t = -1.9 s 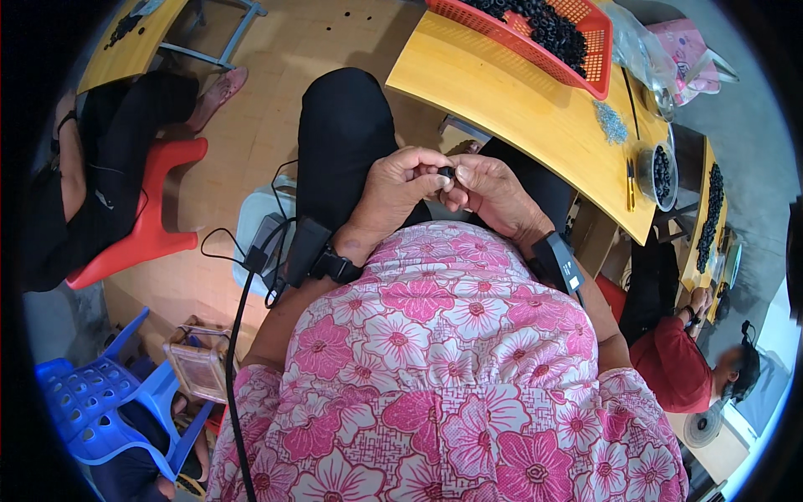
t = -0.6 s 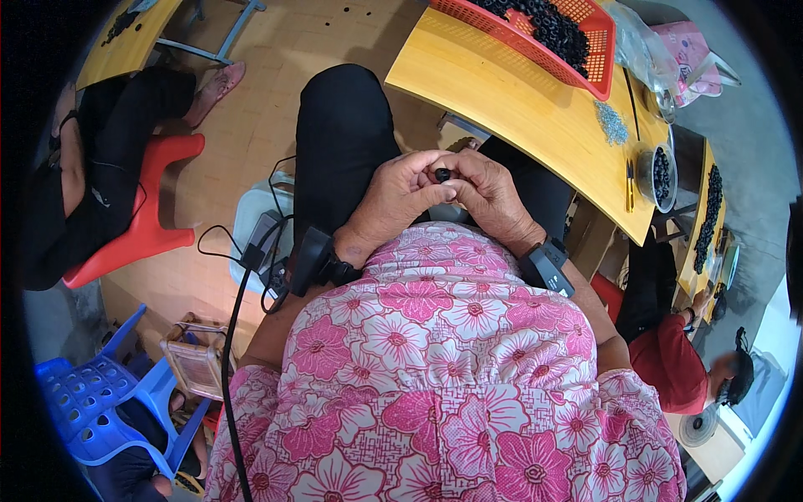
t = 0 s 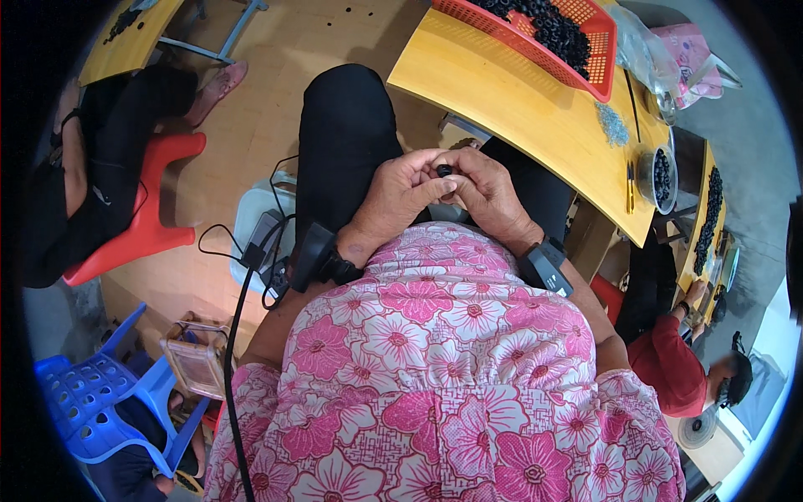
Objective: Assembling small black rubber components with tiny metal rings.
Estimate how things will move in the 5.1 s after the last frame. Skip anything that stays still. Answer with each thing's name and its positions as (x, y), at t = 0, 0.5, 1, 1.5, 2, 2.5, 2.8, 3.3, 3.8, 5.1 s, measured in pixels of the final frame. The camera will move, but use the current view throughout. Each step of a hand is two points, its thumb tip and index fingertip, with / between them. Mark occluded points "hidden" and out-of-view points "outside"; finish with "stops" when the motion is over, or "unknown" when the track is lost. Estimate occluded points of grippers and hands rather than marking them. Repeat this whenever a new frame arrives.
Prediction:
left hand: (452, 184)/(456, 159) (450, 181)/(452, 160) (443, 176)/(449, 154) (442, 174)/(442, 160) (441, 178)/(439, 162) (439, 180)/(438, 160) (439, 179)/(439, 161) (433, 176)/(437, 163) stops
right hand: (448, 180)/(439, 169) (447, 178)/(437, 169) (464, 159)/(444, 170) (460, 160)/(444, 176) (453, 171)/(454, 168) (448, 174)/(456, 180) (452, 172)/(453, 185) (458, 167)/(451, 186) (454, 167)/(453, 186) (453, 172)/(451, 172)

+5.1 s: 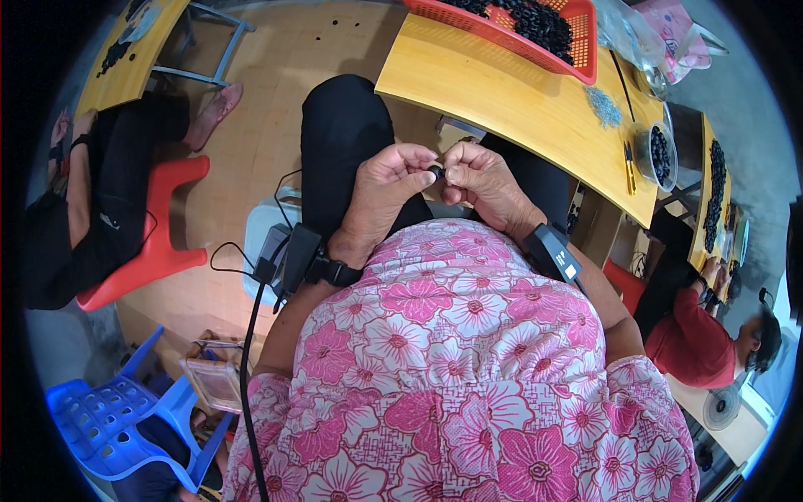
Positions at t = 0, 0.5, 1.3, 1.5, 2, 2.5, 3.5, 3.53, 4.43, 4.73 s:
black rubber component: (435, 172) (431, 166) (430, 164) (430, 164) (434, 165) (435, 171) (433, 176) (433, 176) (437, 169) (463, 151)
right hand: (447, 170)/(446, 171) (444, 168)/(443, 166) (444, 166)/(435, 158) (442, 163)/(433, 154) (454, 162)/(435, 176) (453, 156)/(438, 178) (438, 185)/(434, 178) (440, 185)/(435, 177) (441, 178)/(431, 173) (470, 162)/(455, 148)

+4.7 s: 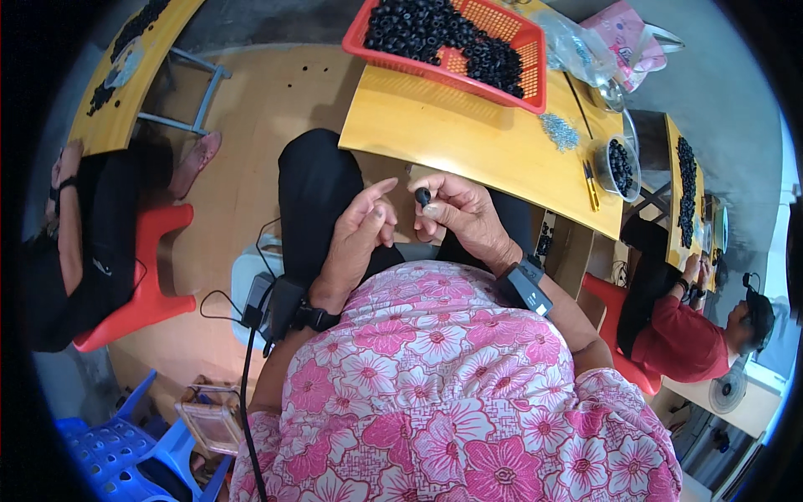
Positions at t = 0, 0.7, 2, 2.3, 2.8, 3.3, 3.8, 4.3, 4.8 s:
black rubber component: (423, 196) (621, 164) hidden hidden hidden hidden hidden hidden hidden
black rubber ring housing: hidden hidden hidden (455, 66) (415, 180) (406, 198) (399, 209) stops
left hand: (383, 204)/(394, 185) (379, 202)/(387, 184) (388, 200)/(401, 181) (391, 202)/(402, 182) (396, 198)/(403, 193) (395, 204)/(404, 195) (394, 213)/(398, 206) stops
right hand: (429, 206)/(415, 193) (613, 166)/(621, 162) (443, 75)/(440, 64) (458, 76)/(455, 62) (423, 188)/(416, 173) (409, 212)/(404, 196) (452, 151)/(445, 138) (477, 81)/(470, 72) (471, 85)/(461, 79)

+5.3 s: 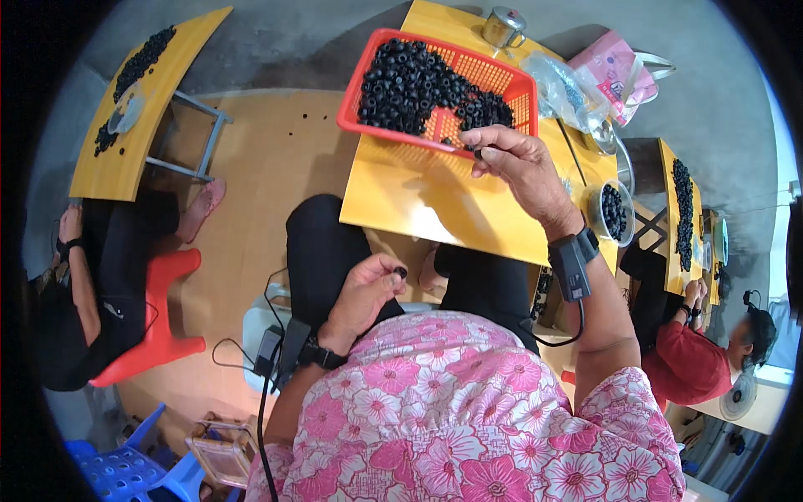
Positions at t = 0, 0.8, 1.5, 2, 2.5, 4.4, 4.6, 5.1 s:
small black rubber insert: (478, 153) (418, 268) (415, 266) (410, 271) (409, 270) hidden hidden hidden
right hand: (481, 153)/(465, 143) (423, 265)/(405, 261) (423, 263)/(411, 255) (417, 268)/(407, 265) (415, 264)/(410, 264) (554, 209)/(554, 211) stops

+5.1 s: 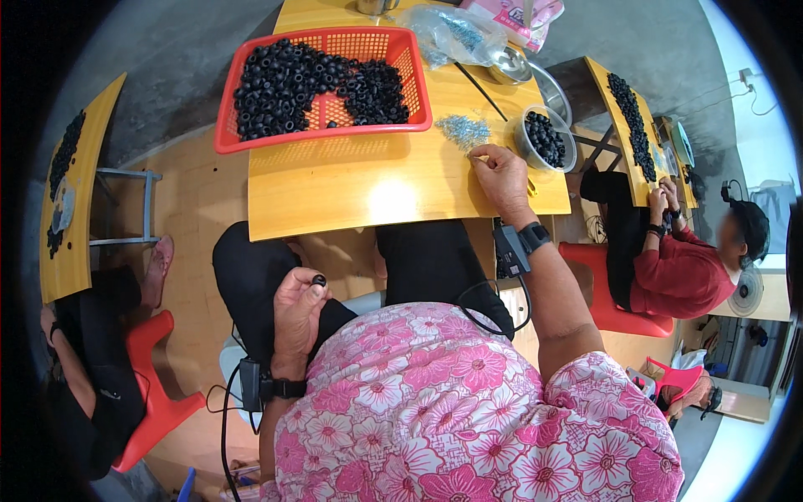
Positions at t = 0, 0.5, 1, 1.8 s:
tiny metal ring: (469, 157) (470, 160) (426, 175) (326, 272)
right hand: (476, 161)/(476, 156) (476, 163)/(477, 161) (431, 180)/(430, 175) (346, 273)/(332, 262)

